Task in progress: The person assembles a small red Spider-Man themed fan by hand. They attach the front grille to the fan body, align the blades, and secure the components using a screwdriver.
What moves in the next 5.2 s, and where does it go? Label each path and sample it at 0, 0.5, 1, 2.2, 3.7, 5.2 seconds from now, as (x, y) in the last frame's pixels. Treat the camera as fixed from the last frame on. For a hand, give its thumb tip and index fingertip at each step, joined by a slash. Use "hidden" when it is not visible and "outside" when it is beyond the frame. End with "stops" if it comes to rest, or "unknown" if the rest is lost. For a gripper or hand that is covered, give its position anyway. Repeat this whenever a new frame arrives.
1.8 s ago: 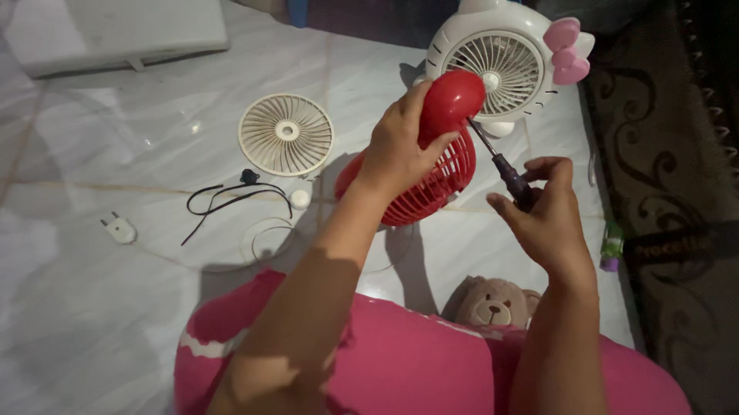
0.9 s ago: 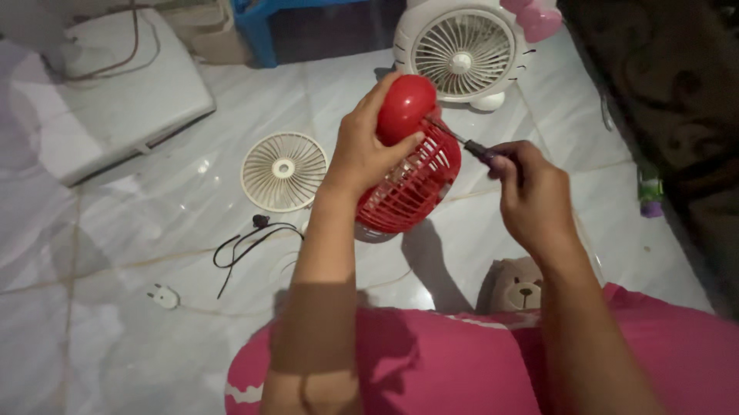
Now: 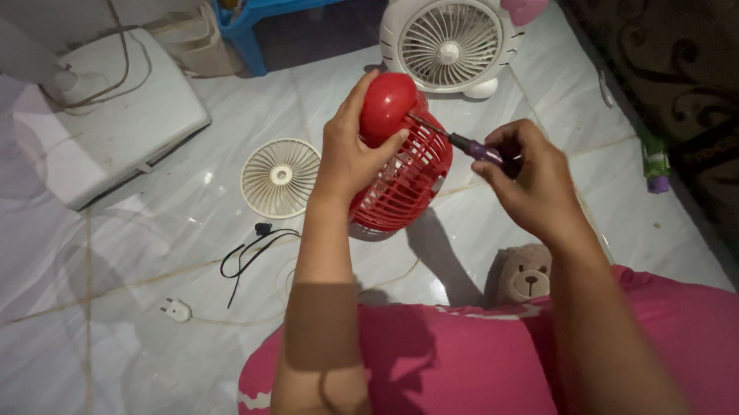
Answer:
purple-handled screwdriver: (461, 142) (461, 146) (459, 141) (457, 144) (414, 216) (456, 220)
left hand: (407, 134)/(377, 68) (409, 134)/(378, 71) (406, 134)/(375, 70) (407, 131)/(375, 68) (320, 216)/(322, 210) (360, 208)/(361, 197)
right hand: (477, 165)/(496, 145) (466, 166)/(494, 124) (487, 150)/(504, 119) (468, 169)/(491, 146) (433, 212)/(429, 223) (480, 234)/(469, 216)

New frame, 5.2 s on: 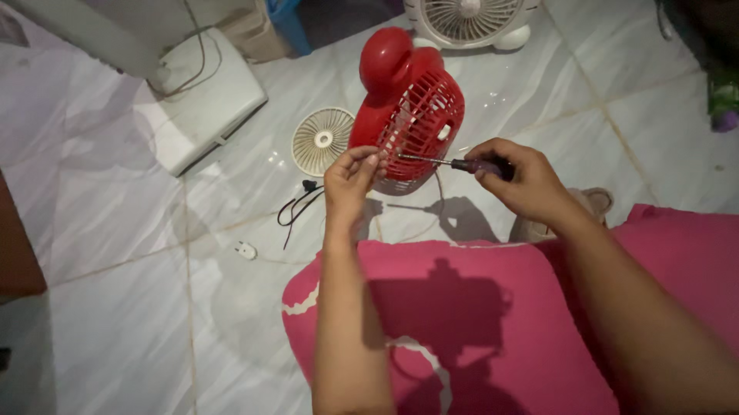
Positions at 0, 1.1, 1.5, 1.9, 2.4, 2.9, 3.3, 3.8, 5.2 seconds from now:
red Spider-Man fan: (408, 118) (408, 118) (408, 118) (408, 118) (409, 113) (424, 115) (461, 117) (474, 113) (448, 112)
purple-handled screwdriver: (457, 164) (453, 167) (451, 167) (454, 163) (463, 153) (472, 138) (481, 148) (480, 145) (476, 143)
small metal screw: (386, 154) (389, 159) (389, 159) (399, 152) (407, 137) (406, 116) (420, 131) (424, 127) hidden
left hand: (374, 159)/(376, 150) (382, 162)/(385, 152) (385, 165)/(384, 149) (365, 163)/(350, 143) (372, 137)/(364, 137) (363, 134)/(378, 141) (398, 132)/(412, 145) (412, 129)/(421, 145) (409, 127)/(405, 136)
right hand: (481, 175)/(470, 159) (472, 177)/(461, 162) (473, 178)/(462, 164) (473, 173)/(464, 160) (484, 165)/(476, 151) (495, 151)/(486, 134) (498, 158)/(496, 140) (494, 158)/(493, 139) (499, 154)/(518, 123)

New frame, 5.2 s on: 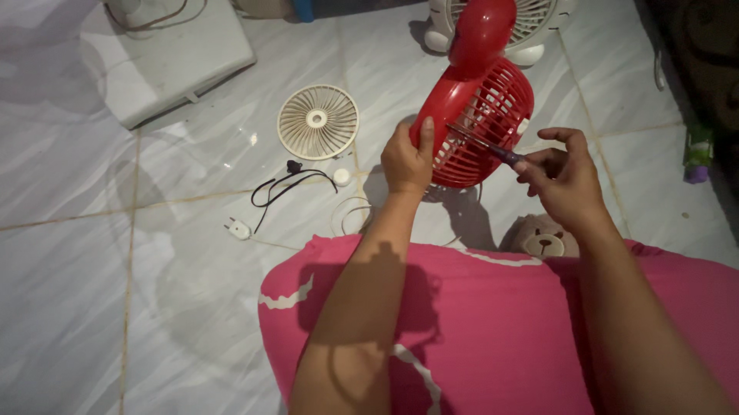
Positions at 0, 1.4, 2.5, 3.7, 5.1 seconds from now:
purple-handled screwdriver: (498, 151) (494, 155) (495, 154) (485, 161) (476, 185)
left hand: (430, 121)/(419, 129) (427, 122)/(416, 129) (428, 120)/(417, 131) (411, 120)/(408, 128) (414, 122)/(407, 124)
right hand: (521, 166)/(544, 137) (522, 152)/(516, 149) (511, 177)/(527, 147) (489, 177)/(515, 150) (493, 185)/(476, 187)

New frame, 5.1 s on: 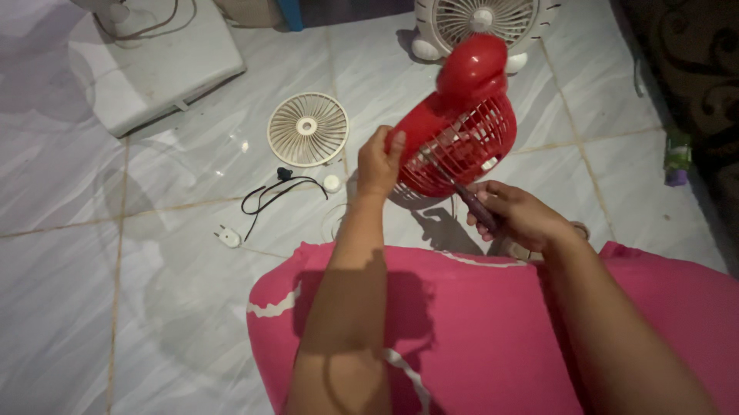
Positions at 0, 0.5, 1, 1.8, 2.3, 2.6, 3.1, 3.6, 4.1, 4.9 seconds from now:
red Spider-Man fan: (456, 133) (448, 137) (448, 137) (448, 137) (448, 137) (448, 137) (451, 136) (440, 156) (425, 161) (424, 164)
purple-handled screwdriver: (464, 194) (502, 173) (503, 163) (540, 155) (534, 155) (533, 155) (589, 129) (575, 126) (564, 138) (546, 145)
small metal screw: hidden hidden hidden (452, 121) (454, 122) (452, 122) (526, 81) (511, 81) (509, 104) (495, 113)
left hand: (403, 133)/(397, 135) (332, 171)/(336, 170) (337, 155)/(338, 157) (444, 122)/(448, 110) (445, 128)/(451, 109) (449, 132)/(446, 85) (483, 124)/(436, 85) (450, 118)/(423, 122) (434, 118)/(410, 114) (433, 120)/(408, 121)
right hand: (481, 193)/(465, 196) (526, 185)/(506, 184) (532, 178)/(508, 170) (561, 178)/(552, 152) (554, 176)/(543, 151) (553, 176)/(542, 151) (609, 153)/(606, 131) (593, 144)/(591, 127) (582, 154)/(577, 136) (560, 163)/(555, 146)

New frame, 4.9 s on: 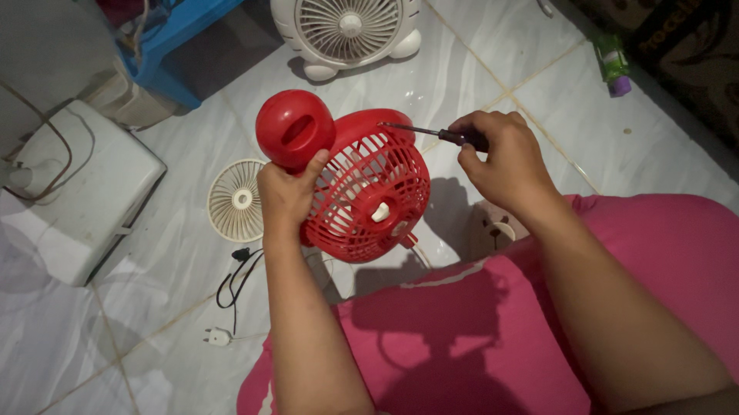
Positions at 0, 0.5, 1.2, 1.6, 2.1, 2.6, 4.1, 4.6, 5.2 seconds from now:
red Spider-Man fan: (358, 182) (359, 182) (361, 168) stops
purple-handled screwdriver: (446, 135) (436, 137) (411, 132) (419, 131) (424, 124) (423, 126) (420, 126) (419, 125) (424, 131)
right hand: (467, 148)/(455, 131) (453, 152)/(442, 136) (418, 151)/(434, 109) (432, 122)/(444, 105) (455, 117)/(456, 110) (456, 126)/(463, 112) (442, 143)/(463, 111) (440, 147)/(457, 111) (439, 131)/(451, 126)

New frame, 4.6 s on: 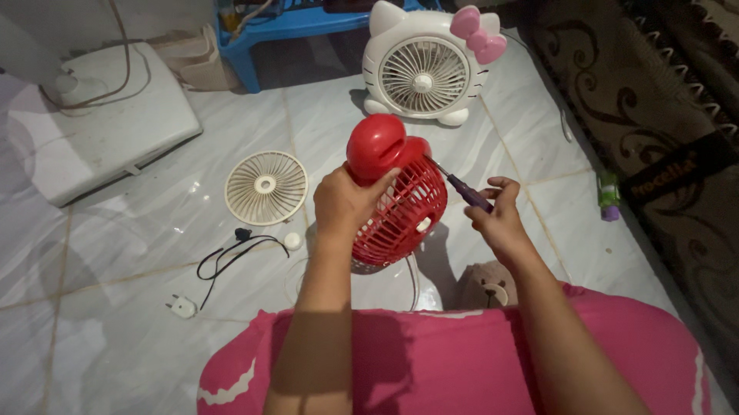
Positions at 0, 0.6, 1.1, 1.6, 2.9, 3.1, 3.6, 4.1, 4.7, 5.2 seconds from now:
red Spider-Man fan: (396, 197) (398, 200) (394, 198) (392, 199) (397, 192) (410, 194) (413, 185) (413, 185) (413, 185) (407, 186)
purple-handled screwdriver: (456, 183) (456, 190) (455, 184) (454, 191) (491, 187) (501, 176) (487, 216) (476, 221) (458, 229) hidden
black wire tie: (214, 261) (214, 261) (214, 261) (214, 261) (214, 261) (214, 261) (214, 261) (203, 264) (385, 265) (385, 264)
left hand: (400, 173)/(371, 171) (402, 180)/(370, 179) (397, 177)/(367, 172) (398, 180)/(367, 178) (444, 199)/(432, 204) (353, 190)/(333, 168) (272, 228)/(272, 226) (254, 243)/(252, 242) (386, 252)/(386, 251) (360, 238)/(344, 226)
right hand: (469, 206)/(491, 183) (471, 194)/(478, 194) (476, 195)/(475, 196) (474, 194)/(458, 208) (449, 218)/(475, 203) (462, 203)/(482, 187) (479, 226)/(484, 238) (463, 233)/(470, 229) (398, 256)/(397, 253) (436, 219)/(457, 204)

